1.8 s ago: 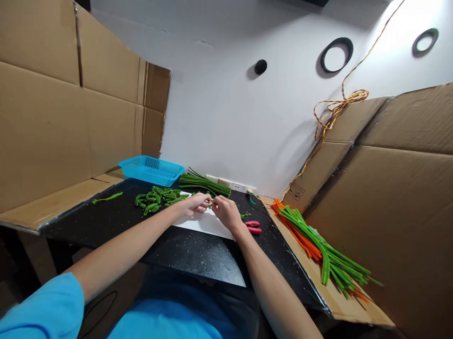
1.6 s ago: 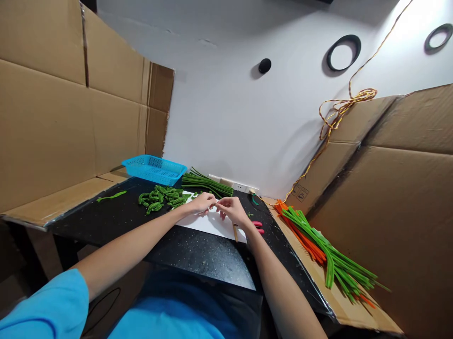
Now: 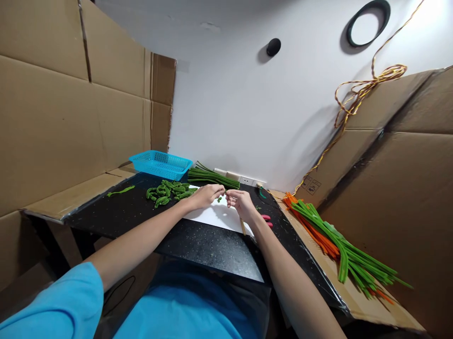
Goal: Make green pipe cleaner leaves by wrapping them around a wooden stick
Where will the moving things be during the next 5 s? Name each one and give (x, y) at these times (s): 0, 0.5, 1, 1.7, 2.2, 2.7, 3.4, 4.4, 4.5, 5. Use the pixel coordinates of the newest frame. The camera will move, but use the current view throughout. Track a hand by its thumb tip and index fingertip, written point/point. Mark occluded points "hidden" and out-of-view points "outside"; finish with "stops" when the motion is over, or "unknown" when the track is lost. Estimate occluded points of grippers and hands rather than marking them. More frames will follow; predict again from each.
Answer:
short green pipe cleaner piece: (225, 193) (222, 194) (223, 190) (217, 192) (218, 199) (212, 203) stops
left hand: (225, 193)/(224, 198) (226, 191)/(224, 198) (229, 186)/(222, 193) (223, 192)/(216, 195) (222, 195)/(222, 198) (217, 198)/(224, 192) (222, 204)/(223, 201) (210, 191)/(215, 189) stops
right hand: (226, 194)/(227, 198) (227, 194)/(227, 196) (227, 191)/(227, 193) (225, 195)/(222, 199) (234, 191)/(231, 193) (236, 200)/(229, 199) (232, 203)/(227, 201) (232, 198)/(228, 194) (234, 197)/(228, 193) (242, 193)/(237, 191)

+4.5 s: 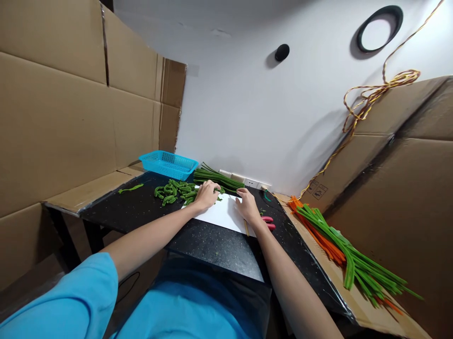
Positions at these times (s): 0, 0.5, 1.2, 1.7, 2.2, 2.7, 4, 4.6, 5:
long green pipe cleaner: hidden (232, 192) (231, 185) (224, 183) (229, 192) stops
left hand: (215, 191)/(220, 190) (216, 191)/(221, 189) (218, 196)/(222, 199) (220, 199)/(220, 198) (225, 193)/(230, 192) (231, 188)/(230, 190) (229, 191)/(231, 194) (227, 198)/(231, 200) (234, 195)/(225, 199)
right hand: (238, 199)/(233, 194) (246, 194)/(242, 192) (249, 187)/(254, 186) (257, 185)/(262, 186) (240, 196)/(236, 193) (232, 194)/(233, 195) (236, 189)/(232, 196) (231, 192)/(226, 193) (232, 190)/(227, 192)

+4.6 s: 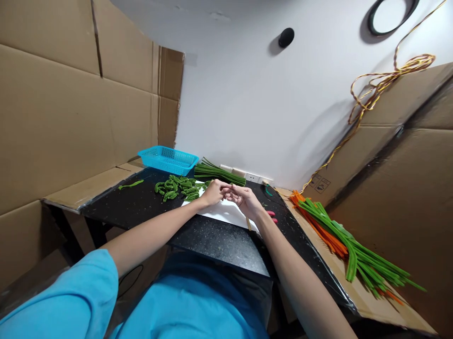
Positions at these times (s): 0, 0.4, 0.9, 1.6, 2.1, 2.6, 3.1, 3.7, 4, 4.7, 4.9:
left hand: (229, 193)/(233, 195) (236, 190)/(227, 194) (239, 190)/(232, 195) (235, 188)/(227, 192) (226, 184)/(228, 187) (227, 178)/(229, 172) (232, 181)/(230, 180) (233, 185)/(231, 179) stops

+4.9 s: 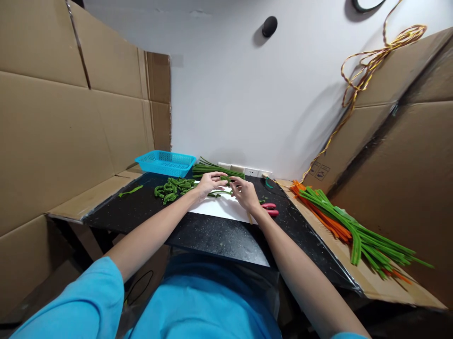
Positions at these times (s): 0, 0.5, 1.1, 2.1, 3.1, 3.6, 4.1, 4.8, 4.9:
wooden stick: (249, 217) (249, 217) (249, 217) (249, 213) (235, 173) (235, 177) (243, 215) (240, 211) (232, 209)
long green pipe cleaner: (224, 191) (224, 191) (220, 188) (210, 182) (220, 177) (219, 172) (224, 161) (218, 162) (219, 163)
left hand: (229, 183)/(228, 177) (222, 177)/(220, 176) (218, 177)/(218, 179) (219, 170)/(218, 173) (223, 171)/(220, 172) (221, 176)/(226, 180) (220, 174)/(225, 179) (217, 169)/(222, 179) (218, 168)/(222, 179)
right hand: (231, 184)/(227, 180) (238, 187)/(235, 188) (241, 186)/(239, 187) (245, 199)/(247, 202) (246, 171)/(244, 171) (248, 177)/(245, 177) (238, 198)/(230, 197) (249, 205)/(244, 204) (247, 206)/(244, 205)

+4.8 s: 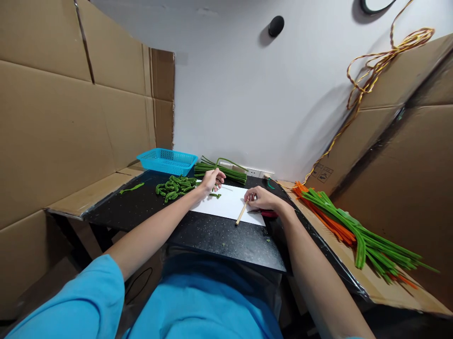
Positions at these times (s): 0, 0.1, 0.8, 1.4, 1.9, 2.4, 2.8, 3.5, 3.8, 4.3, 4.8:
wooden stick: (242, 211) (234, 209) (245, 178) (246, 167) (243, 169) (243, 174) (237, 172) (228, 178) (229, 190) (230, 183) (234, 180)
long green pipe cleaner: (222, 160) (222, 161) (226, 162) (228, 165) (225, 171) (229, 175) (222, 178) (220, 182) (222, 188) (226, 187) (229, 188)
left hand: (220, 168)/(224, 178) (221, 167)/(225, 178) (225, 173)/(227, 181) (232, 182)/(229, 176) (235, 187)/(233, 160) (237, 178)/(238, 181) (234, 173)/(227, 183) (227, 184)/(230, 187) (227, 188)/(225, 191) (230, 194)/(227, 192) (232, 195)/(230, 193)
right hand: (251, 205)/(246, 204) (248, 206)/(246, 205) (260, 172)/(262, 174) (261, 170)/(263, 171) (258, 174)/(258, 174) (255, 175)/(256, 175) (255, 173)/(256, 173) (236, 186)/(233, 182) (232, 193)/(234, 192) (240, 188)/(236, 187) (243, 189)/(235, 182)

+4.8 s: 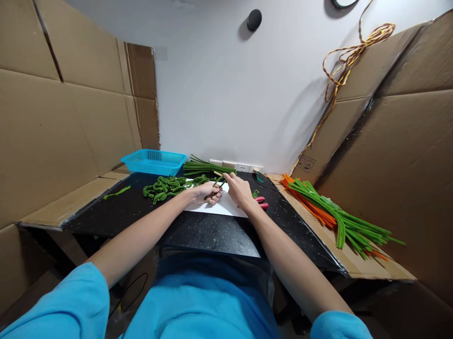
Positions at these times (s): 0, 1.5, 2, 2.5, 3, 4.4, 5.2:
wooden stick: (223, 176) (229, 174) (229, 173) (230, 174) (232, 172) stops
long green pipe cleaner: (218, 185) (222, 182) (224, 183) (224, 183) (226, 181) stops
left hand: (222, 191)/(219, 189) (223, 181)/(219, 189) (225, 184)/(222, 191) (226, 182)/(223, 191) (225, 181)/(222, 190) (226, 180)/(222, 191) (230, 184)/(225, 192)
right hand: (232, 184)/(224, 177) (236, 181)/(229, 175) (239, 183)/(230, 178) (240, 183)/(231, 179) (239, 181)/(231, 176) (237, 177)/(231, 174) (237, 174)/(231, 170)

